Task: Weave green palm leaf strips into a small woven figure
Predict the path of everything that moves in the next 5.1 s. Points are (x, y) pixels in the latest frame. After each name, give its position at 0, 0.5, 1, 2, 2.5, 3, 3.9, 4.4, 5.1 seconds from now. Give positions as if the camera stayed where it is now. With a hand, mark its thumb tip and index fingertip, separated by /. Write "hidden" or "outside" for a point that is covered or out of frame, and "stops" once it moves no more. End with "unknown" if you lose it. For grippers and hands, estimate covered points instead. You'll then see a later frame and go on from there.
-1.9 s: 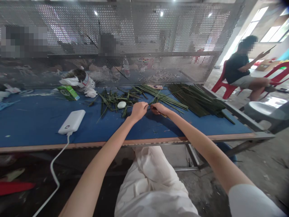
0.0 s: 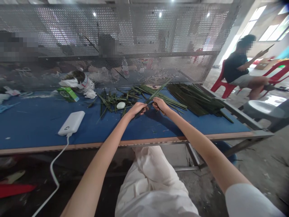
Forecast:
right hand: (152, 100)/(155, 101) (154, 99)/(152, 102) (153, 102)/(156, 105) (151, 104)/(154, 108) (151, 102)/(153, 108) (151, 102)/(152, 106) (149, 104)/(151, 108) (150, 103)/(151, 108) (153, 101)/(151, 104)

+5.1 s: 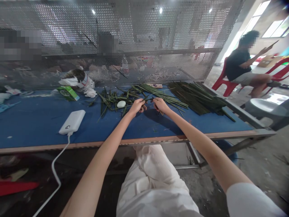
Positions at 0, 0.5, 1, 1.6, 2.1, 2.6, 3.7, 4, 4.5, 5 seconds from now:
left hand: (145, 102)/(146, 104) (147, 100)/(145, 104) (150, 104)/(148, 108) (149, 102)/(147, 106) (150, 103)/(149, 106) (146, 103)/(146, 106) (151, 106)/(152, 101) (150, 106)/(152, 102) (150, 104)/(151, 101) (148, 100)/(148, 101)
right hand: (153, 100)/(152, 103) (160, 94)/(162, 95) (162, 89)/(164, 94) (157, 91)/(158, 99) unknown

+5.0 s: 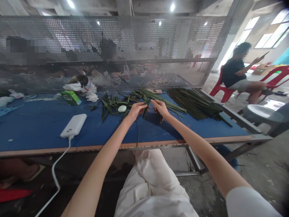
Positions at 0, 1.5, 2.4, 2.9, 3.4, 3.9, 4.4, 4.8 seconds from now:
long green palm leaf strip: (147, 105) (153, 108) (149, 108) stops
left hand: (149, 105)/(149, 106) (151, 112)/(151, 111) (151, 111)/(152, 108) (151, 109)/(152, 110) stops
right hand: (151, 100)/(151, 104) (169, 89)/(169, 83) (150, 105)/(154, 109) (151, 104)/(156, 108) (150, 105)/(153, 109) stops

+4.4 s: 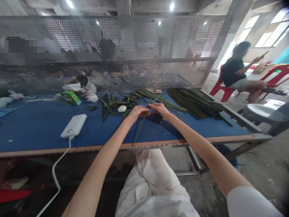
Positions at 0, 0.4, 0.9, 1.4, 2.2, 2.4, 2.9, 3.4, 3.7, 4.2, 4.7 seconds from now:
long green palm leaf strip: (149, 107) (150, 108) (151, 106) (152, 107) (145, 105) (146, 104) (151, 108) (143, 105) (145, 104) (149, 104) (149, 105)
left hand: (150, 109)/(149, 111) (151, 108)/(151, 110) (151, 109)/(150, 112) (151, 111)/(150, 113) (146, 103)/(147, 105) (146, 103)/(146, 106) (151, 110)/(151, 113) (144, 101)/(144, 103) (146, 103)/(146, 105) (151, 106)/(150, 108) (151, 107)/(150, 109)
right hand: (149, 105)/(152, 109) (149, 105)/(152, 109) (156, 98)/(160, 95) (160, 96)/(159, 102) (160, 97)/(158, 97) (158, 99)/(155, 95) (159, 100)/(154, 98) (167, 94)/(162, 89) (166, 93)/(163, 90) (151, 102)/(151, 102) (149, 102)/(151, 106)

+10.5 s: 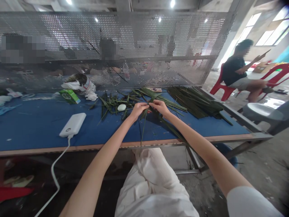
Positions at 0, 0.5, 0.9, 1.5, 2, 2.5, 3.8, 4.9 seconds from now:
small gold thread snips: (162, 118) (162, 118) (162, 114) (162, 106) (164, 93) (153, 101) stops
left hand: (151, 105)/(151, 106) (149, 104)/(149, 107) (147, 105)/(148, 107) (147, 104)/(148, 106) (147, 104)/(147, 105) (146, 104)/(146, 105) (145, 101)/(147, 105) (148, 103)/(148, 105)
right hand: (149, 103)/(151, 106) (158, 97)/(158, 104) (160, 110)/(165, 114) (164, 109)/(164, 113) (165, 92)/(165, 96) (152, 103)/(151, 102) stops

